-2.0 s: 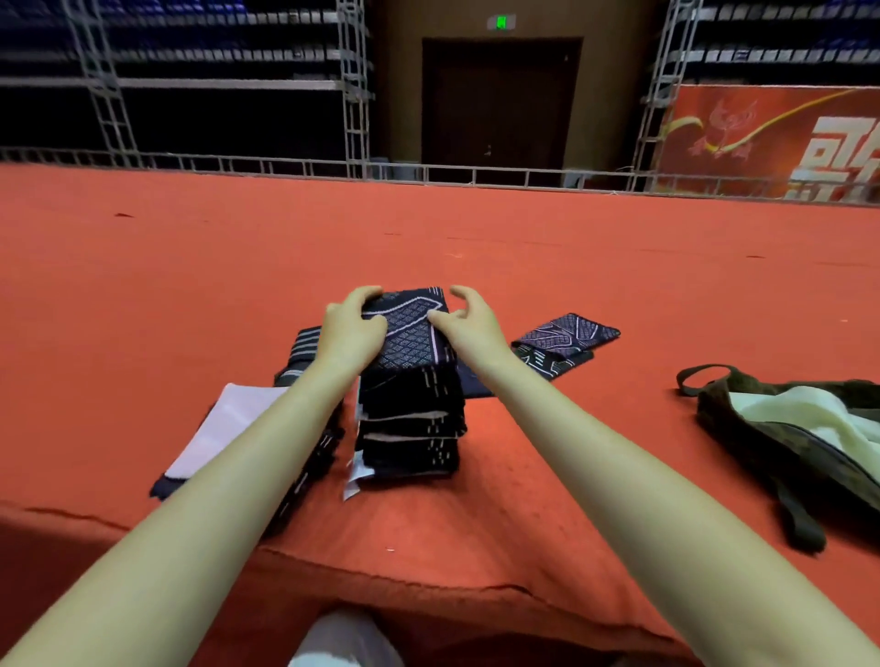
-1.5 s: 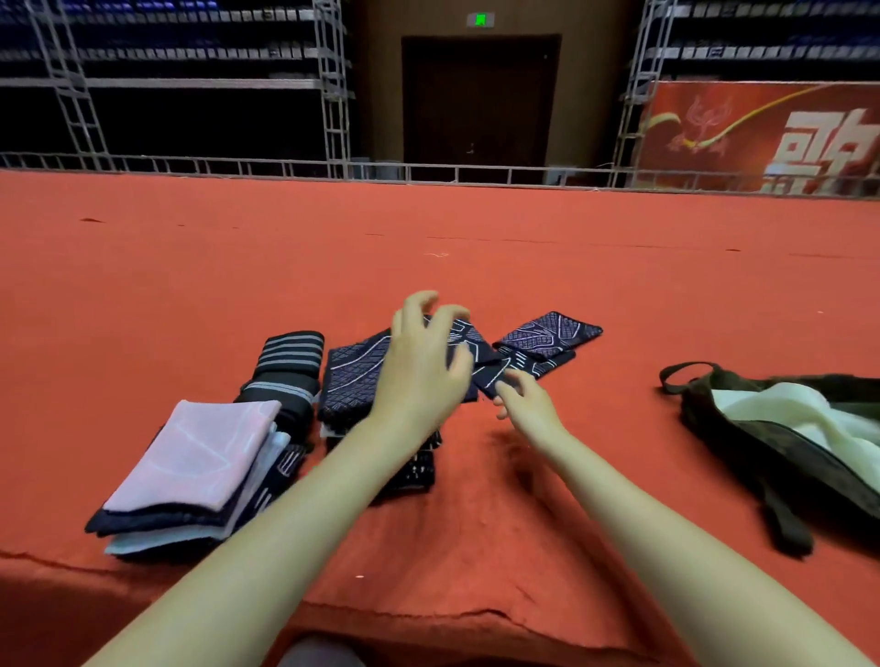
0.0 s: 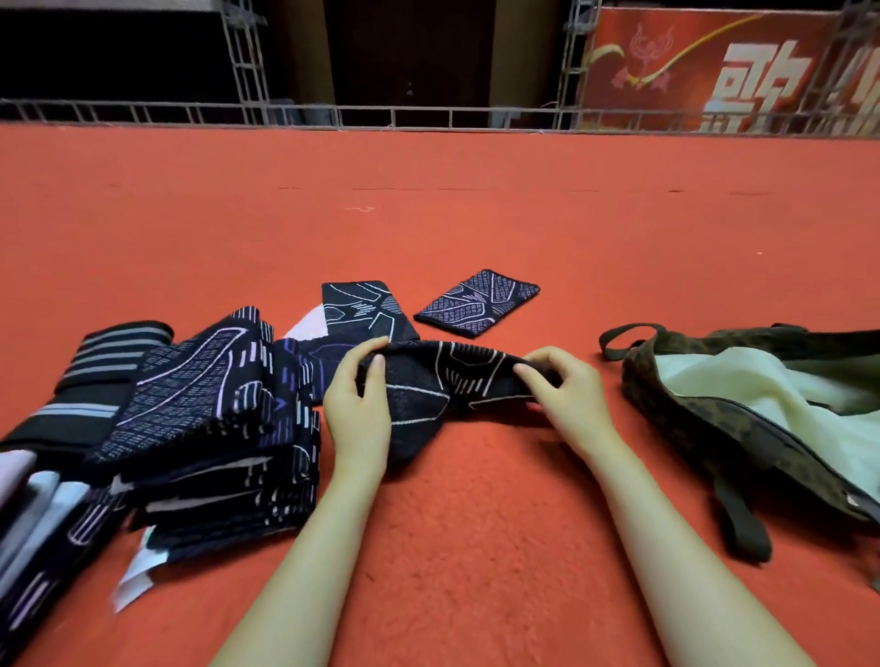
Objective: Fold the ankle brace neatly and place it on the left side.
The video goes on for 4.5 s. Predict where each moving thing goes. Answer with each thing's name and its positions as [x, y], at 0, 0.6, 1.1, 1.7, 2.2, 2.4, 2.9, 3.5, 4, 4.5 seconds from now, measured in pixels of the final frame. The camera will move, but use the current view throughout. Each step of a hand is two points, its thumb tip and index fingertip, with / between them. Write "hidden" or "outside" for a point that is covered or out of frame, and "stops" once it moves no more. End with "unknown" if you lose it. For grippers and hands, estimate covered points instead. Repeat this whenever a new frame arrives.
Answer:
black brace with white lines: [447, 385] [474, 413] [444, 416] [428, 420] [429, 425] [432, 424] [444, 426] [251, 255] [190, 355] [178, 376]
left hand: [377, 360]/[389, 340] [418, 405]/[409, 369] [420, 377]/[436, 390] [404, 390]/[407, 379] [400, 417]/[376, 377] [405, 417]/[385, 375] [418, 415]/[411, 383] [206, 276]/[118, 189] [171, 348]/[175, 306] [254, 333]/[278, 323]
right hand: [518, 368]/[519, 372] [527, 399]/[520, 395] [473, 391]/[469, 430] [456, 428]/[456, 403] [462, 408]/[460, 384] [451, 414]/[444, 389] [466, 407]/[470, 414] [302, 247]/[312, 225] [348, 332]/[332, 346] [364, 372]/[389, 377]

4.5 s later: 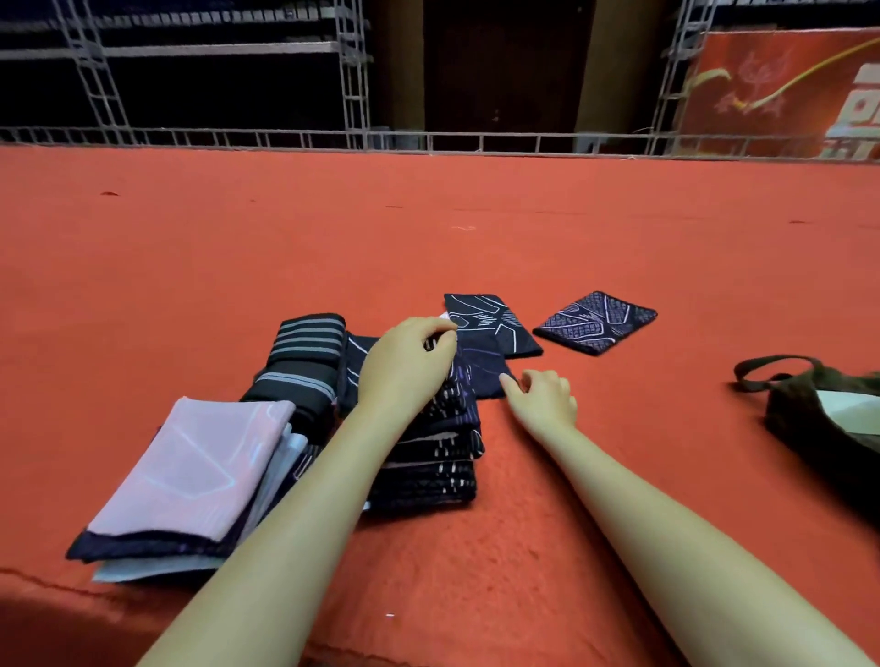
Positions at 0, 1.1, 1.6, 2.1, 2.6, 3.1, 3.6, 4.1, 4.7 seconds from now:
navy brace with purple lines: [478, 366] [644, 420] [637, 418] [613, 410] [602, 413] [582, 407] [586, 404] [593, 362] [416, 350]
left hand: [445, 329]/[459, 323] [604, 381]/[621, 368] [579, 406]/[555, 386] [550, 402]/[550, 374] [581, 402]/[572, 382] [545, 400]/[554, 379] [573, 407]/[561, 369] [571, 369]/[580, 301] [402, 358]/[409, 342]
right hand: [501, 375]/[519, 383] [704, 396]/[702, 370] [713, 418]/[706, 402] [650, 391]/[640, 375] [620, 419]/[607, 392] [604, 420]/[592, 393] [600, 419]/[592, 391] [601, 370]/[586, 390] [438, 350]/[458, 336]

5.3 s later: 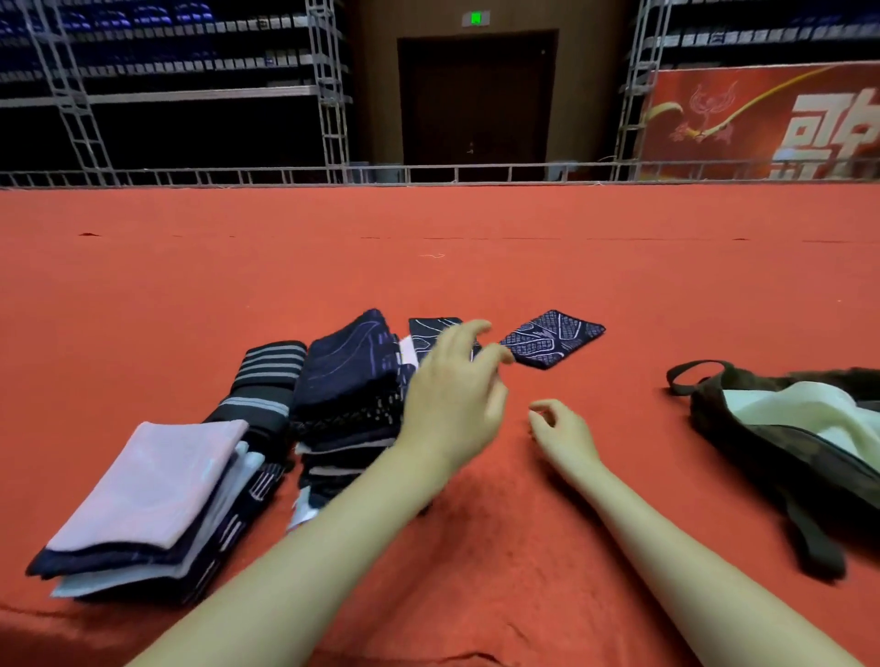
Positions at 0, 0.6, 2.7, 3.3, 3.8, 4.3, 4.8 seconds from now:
black brace with lilac lattice pattern: [550, 338] [550, 338] [571, 431] [568, 408] [570, 408] [531, 419] [520, 414]
left hand: [492, 379]/[503, 363] [481, 389]/[471, 371] [513, 405]/[499, 384] [496, 381]/[498, 350] [518, 398]/[512, 366] [496, 396]/[488, 383] [501, 392]/[505, 372]
right hand: [528, 417]/[523, 410] [544, 377]/[547, 363] [650, 385]/[640, 376] [623, 392]/[626, 382] [630, 380]/[627, 359] [552, 399]/[531, 384] [545, 404]/[529, 392]

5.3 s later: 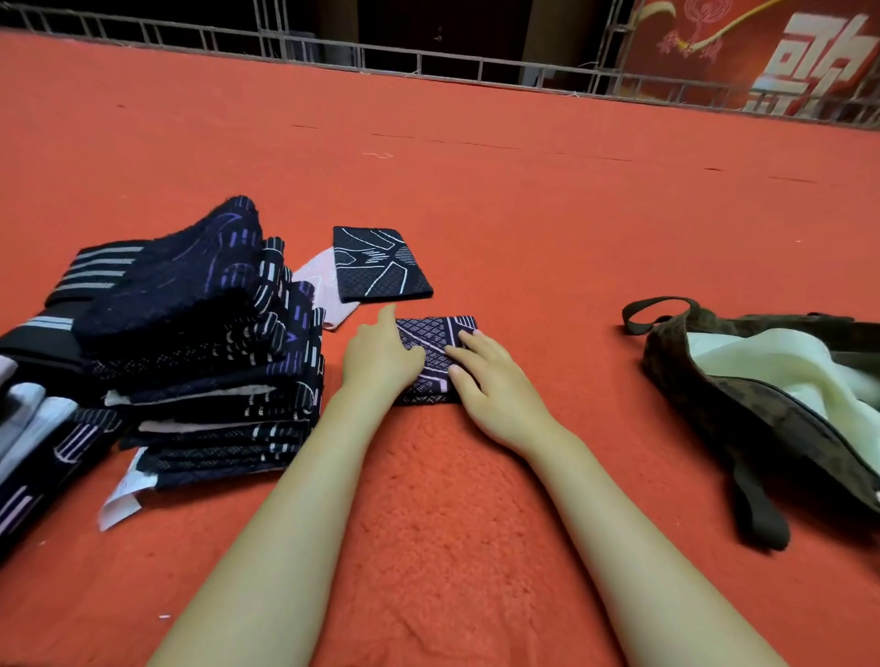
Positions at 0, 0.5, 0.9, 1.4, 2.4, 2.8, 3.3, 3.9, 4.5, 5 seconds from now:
black brace with lilac lattice pattern: [433, 359] [443, 296] [120, 135] [202, 225] [159, 270] stops
black brace with white lines and dark lattice: [380, 263] [380, 263] [380, 263] [380, 263] [375, 262] [387, 304] [440, 333] [505, 368] [533, 367] [505, 375]
left hand: [416, 342]/[388, 303] [430, 286]/[431, 213] [87, 142]/[57, 49] [205, 192]/[220, 188] [274, 244]/[285, 239] [264, 246]/[279, 234] [257, 188]/[290, 179] [449, 359]/[439, 320] [461, 361]/[473, 331] [461, 359]/[476, 343]
right hand: [452, 365]/[447, 340] [471, 323]/[454, 322] [218, 159]/[192, 180] [362, 253]/[347, 259] [375, 284]/[369, 288] [419, 310]/[415, 301] unknown

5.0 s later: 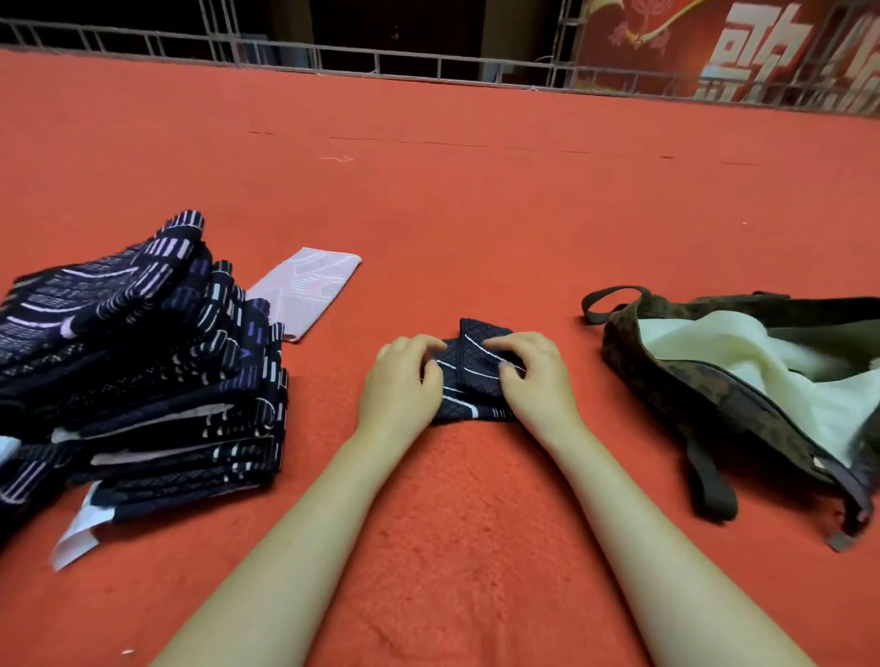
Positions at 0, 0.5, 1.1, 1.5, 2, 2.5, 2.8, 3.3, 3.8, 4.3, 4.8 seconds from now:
black brace with white lines and dark lattice: [474, 374] [474, 367] [448, 378] [456, 371] [420, 431] outside [50, 259] [73, 296] stops
pale pink brace: [303, 290] [303, 290] [303, 290] [303, 290] [303, 290] [303, 290] [303, 290] [303, 290] [303, 290] [321, 327] [356, 241]
left hand: [428, 362]/[442, 345] [458, 355]/[446, 323] [420, 355]/[416, 327] [444, 368]/[441, 337] [394, 437]/[428, 397] outside [105, 215]/[106, 199] [205, 257]/[231, 240] [194, 267]/[233, 248] [203, 256]/[234, 233] [249, 204]/[279, 183]
right hand: [506, 367]/[484, 345] [505, 351]/[488, 316] [478, 370]/[483, 337] [483, 360]/[494, 322] [453, 405]/[437, 398] [68, 127]/[108, 115] [169, 227]/[184, 257] [320, 330]/[312, 317] [301, 317]/[301, 326] [374, 315]/[366, 336] [444, 95]/[418, 101]

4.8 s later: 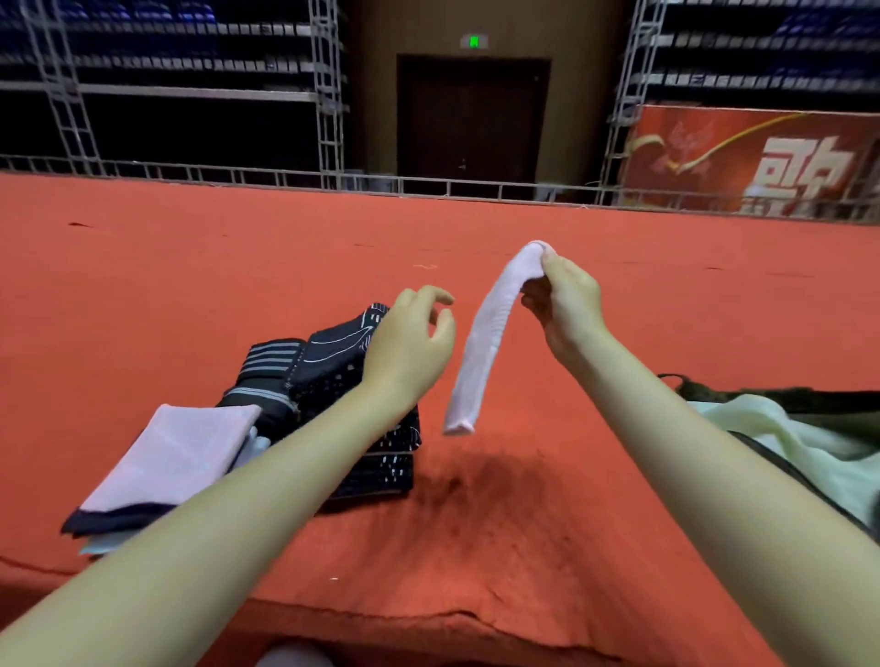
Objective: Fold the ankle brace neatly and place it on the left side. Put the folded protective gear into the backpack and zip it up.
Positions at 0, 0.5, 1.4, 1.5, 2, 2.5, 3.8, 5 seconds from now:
pale pink brace: [491, 330] [577, 445] [548, 441] [547, 441] [527, 443] [531, 438] [358, 336] [352, 315]
camouflage backpack with pale lining: [797, 447] [797, 447] [797, 447] [797, 447] [797, 447] [797, 447] [797, 447] [858, 463]
left hand: [441, 310]/[451, 299] [525, 460]/[509, 437] [533, 434]/[524, 423] [541, 433]/[528, 419] [510, 440]/[493, 405] [510, 440]/[480, 406] [323, 340]/[331, 328] [626, 420]/[614, 417]
right hand: [541, 255]/[528, 260] [656, 446]/[642, 444] [579, 452]/[562, 423] [576, 447]/[559, 418] [557, 447]/[549, 425] [561, 425]/[556, 411] [381, 315]/[391, 330] [756, 470]/[748, 448]

